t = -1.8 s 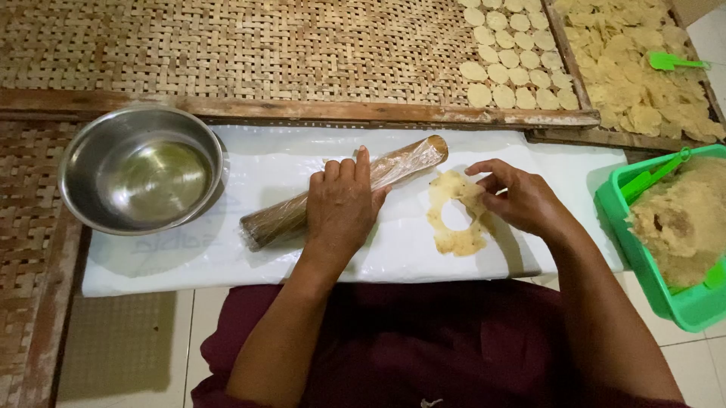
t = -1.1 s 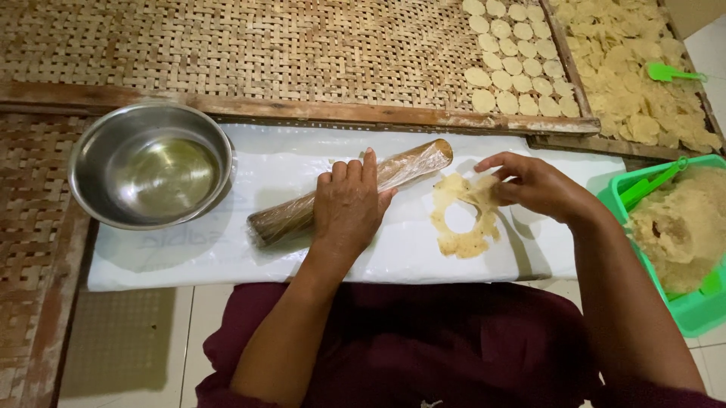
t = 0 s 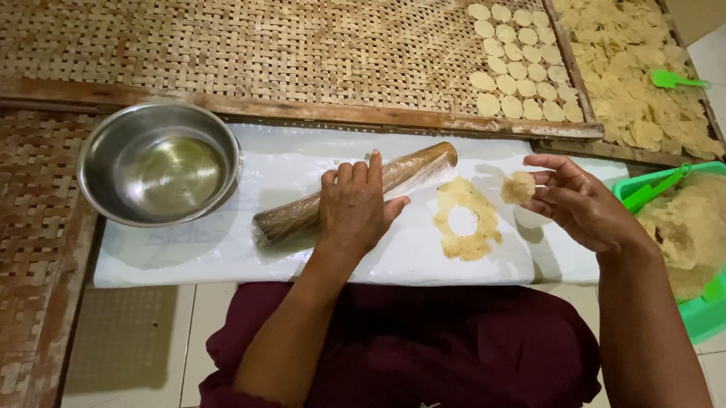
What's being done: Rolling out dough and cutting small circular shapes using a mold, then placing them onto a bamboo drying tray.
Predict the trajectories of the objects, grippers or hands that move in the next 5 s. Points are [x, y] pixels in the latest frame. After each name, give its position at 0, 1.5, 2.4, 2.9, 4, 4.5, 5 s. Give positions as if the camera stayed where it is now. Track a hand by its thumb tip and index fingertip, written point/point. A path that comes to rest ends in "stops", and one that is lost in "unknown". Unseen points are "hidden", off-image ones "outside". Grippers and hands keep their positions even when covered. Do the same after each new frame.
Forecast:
plastic-wrapped wooden rolling pin: [355, 194] [361, 208] stops
slightly ragged dough disc: [518, 188] [440, 196] [460, 71] [470, 79] hidden hidden [468, 84]
left hand: [408, 199]/[373, 153] [401, 184]/[414, 166] [420, 191]/[437, 183] [419, 191]/[438, 188] [424, 197]/[441, 193] [425, 193]/[440, 184] [425, 204]/[417, 159]
right hand: [546, 195]/[532, 160] [462, 196]/[469, 162] [476, 69]/[470, 38] [489, 75]/[481, 52] [483, 98]/[470, 73] [485, 96]/[462, 61] [544, 65]/[531, 23]

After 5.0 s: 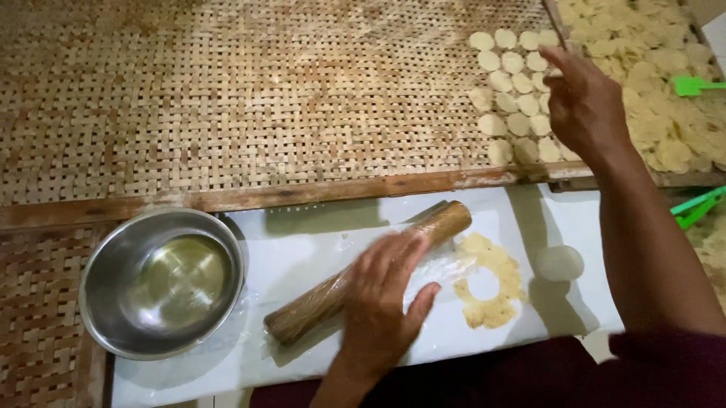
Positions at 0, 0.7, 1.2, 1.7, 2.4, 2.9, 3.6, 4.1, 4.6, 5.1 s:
plastic-wrapped wooden rolling pin: [369, 273] [364, 270] [475, 268] [458, 259] [454, 239] [452, 274] [358, 278] [435, 261] [439, 233] [438, 239]
left hand: [437, 285]/[423, 238] [382, 292]/[368, 240] [466, 300]/[472, 251] [452, 281]/[456, 240] [454, 210]/[442, 167] [455, 294]/[442, 257] [366, 303]/[340, 272] [439, 283]/[422, 252] [454, 245]/[428, 218] [446, 242]/[427, 210]
right hand: [564, 93]/[545, 49] [581, 261]/[576, 221] [555, 269]/[560, 246] [509, 273]/[509, 240] [487, 202]/[489, 165] [497, 259]/[502, 219] [576, 279]/[565, 248] [525, 239]/[515, 221] [500, 207]/[490, 203] [502, 210]/[491, 201]

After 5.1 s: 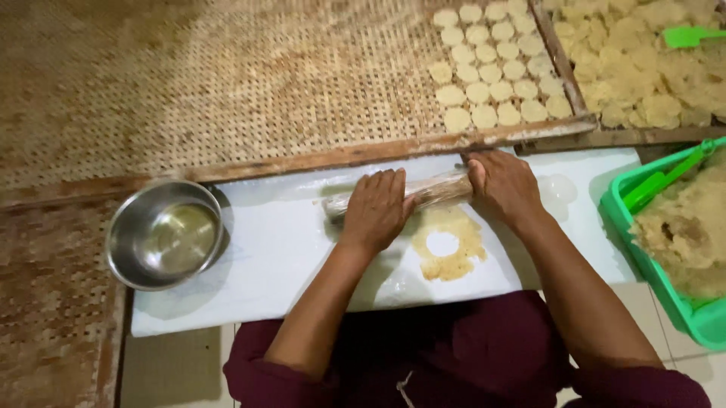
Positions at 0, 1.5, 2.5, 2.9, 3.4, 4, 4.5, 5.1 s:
plastic-wrapped wooden rolling pin: [413, 196] [417, 201] [328, 234] stops
small translucent round mold: [556, 190] [556, 190] [556, 190] [449, 204] [449, 207] [444, 205] [440, 214] [508, 202]
left hand: [416, 197]/[400, 169] [416, 179]/[400, 138] [333, 253]/[315, 220] [333, 249]/[314, 217] [335, 247]/[312, 214] [335, 250]/[312, 218] stops
right hand: [472, 164]/[468, 159] [464, 158]/[468, 121] [515, 218]/[508, 187] [443, 230]/[422, 205] [444, 230]/[420, 205] [440, 227]/[421, 200] [439, 231]/[420, 205] [512, 224]/[503, 187]

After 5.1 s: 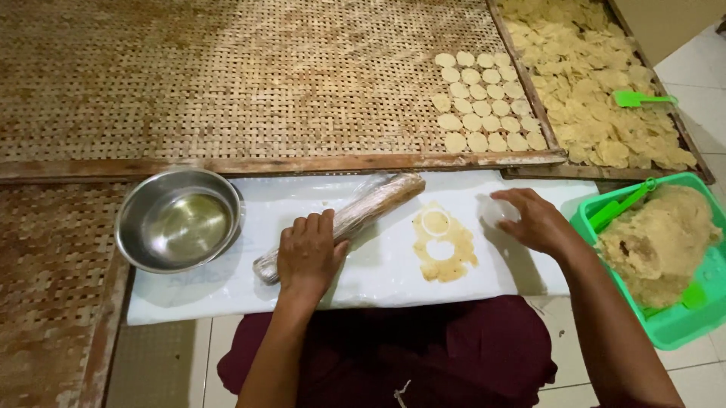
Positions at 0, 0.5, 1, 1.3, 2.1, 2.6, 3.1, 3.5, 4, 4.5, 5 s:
plastic-wrapped wooden rolling pin: [339, 227] [341, 226] [342, 227] [343, 228] [343, 232] [346, 232] [347, 233] [348, 234] [349, 231] [352, 232] [379, 197]
thin round dough disc: [436, 222] [436, 220] [434, 216] [451, 204] [424, 82] [445, 87] stops
left hand: [343, 245]/[328, 214] [346, 245]/[330, 212] [347, 245]/[331, 212] [348, 246]/[332, 214] [352, 252]/[333, 214] [354, 254]/[336, 214] [355, 255]/[338, 215] [356, 256]/[337, 214] [356, 252]/[337, 212] [356, 254]/[338, 216] [386, 228]/[363, 189]
right hand: [501, 228]/[494, 198] [443, 230]/[442, 223] [445, 227]/[432, 210] [464, 201]/[457, 182] [440, 67]/[433, 63] [464, 84]/[456, 72] [468, 90]/[453, 75] [470, 92]/[456, 72] [459, 103]/[456, 84] [480, 138]/[468, 138] [498, 223]/[486, 215]

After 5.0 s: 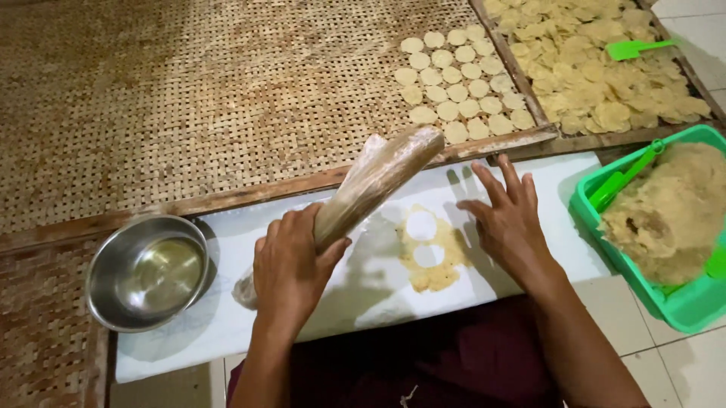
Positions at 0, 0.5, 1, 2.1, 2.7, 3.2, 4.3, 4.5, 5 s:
plastic-wrapped wooden rolling pin: [338, 215] [334, 217] [335, 220] [339, 223] [342, 227] [345, 228] [345, 231] [344, 232] [357, 241]
flattened piece of yellow dough: [431, 250] [431, 250] [428, 247] [425, 252] [419, 254] [415, 251] [416, 238] stops
left hand: [349, 248]/[320, 208] [344, 242]/[317, 209] [344, 247]/[318, 213] [345, 251]/[320, 215] [350, 250]/[321, 217] [352, 252]/[322, 218] [351, 256]/[325, 221] [351, 255]/[323, 221] [362, 265]/[338, 231]
right hand: [477, 215]/[464, 209] [475, 259]/[466, 246] [455, 252]/[452, 239] [439, 210]/[422, 209] [461, 276]/[430, 272] [437, 271]/[435, 267] [455, 242]/[432, 237] [464, 283]/[436, 240] [479, 264]/[463, 238]

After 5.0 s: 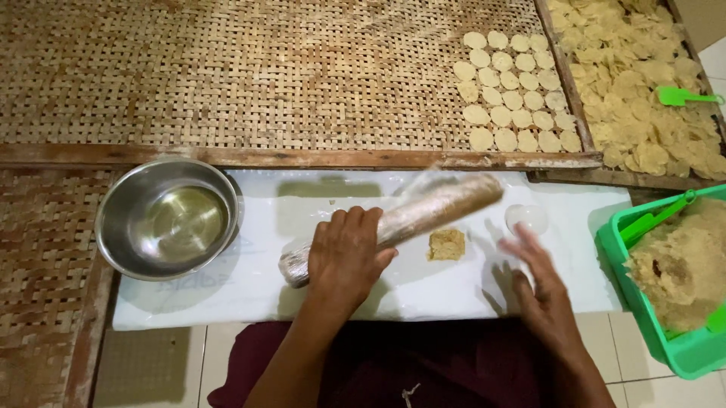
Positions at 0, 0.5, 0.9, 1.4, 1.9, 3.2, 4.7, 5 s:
plastic-wrapped wooden rolling pin: [390, 229] [415, 238] [419, 224] [429, 258] [418, 215] [422, 244] [425, 216] [419, 192]
left hand: [391, 254]/[373, 215] [435, 245]/[407, 212] [418, 204]/[410, 164] [429, 264]/[420, 226] [414, 181]/[409, 140] [418, 206]/[414, 167] [435, 205]/[429, 161] [420, 158]/[420, 118]
right hand: [511, 276]/[498, 247] [466, 233]/[459, 201] [474, 203]/[469, 173] [481, 262]/[498, 225] [465, 179]/[463, 152] [463, 203]/[466, 169] [471, 199]/[465, 168] [464, 154]/[465, 125]

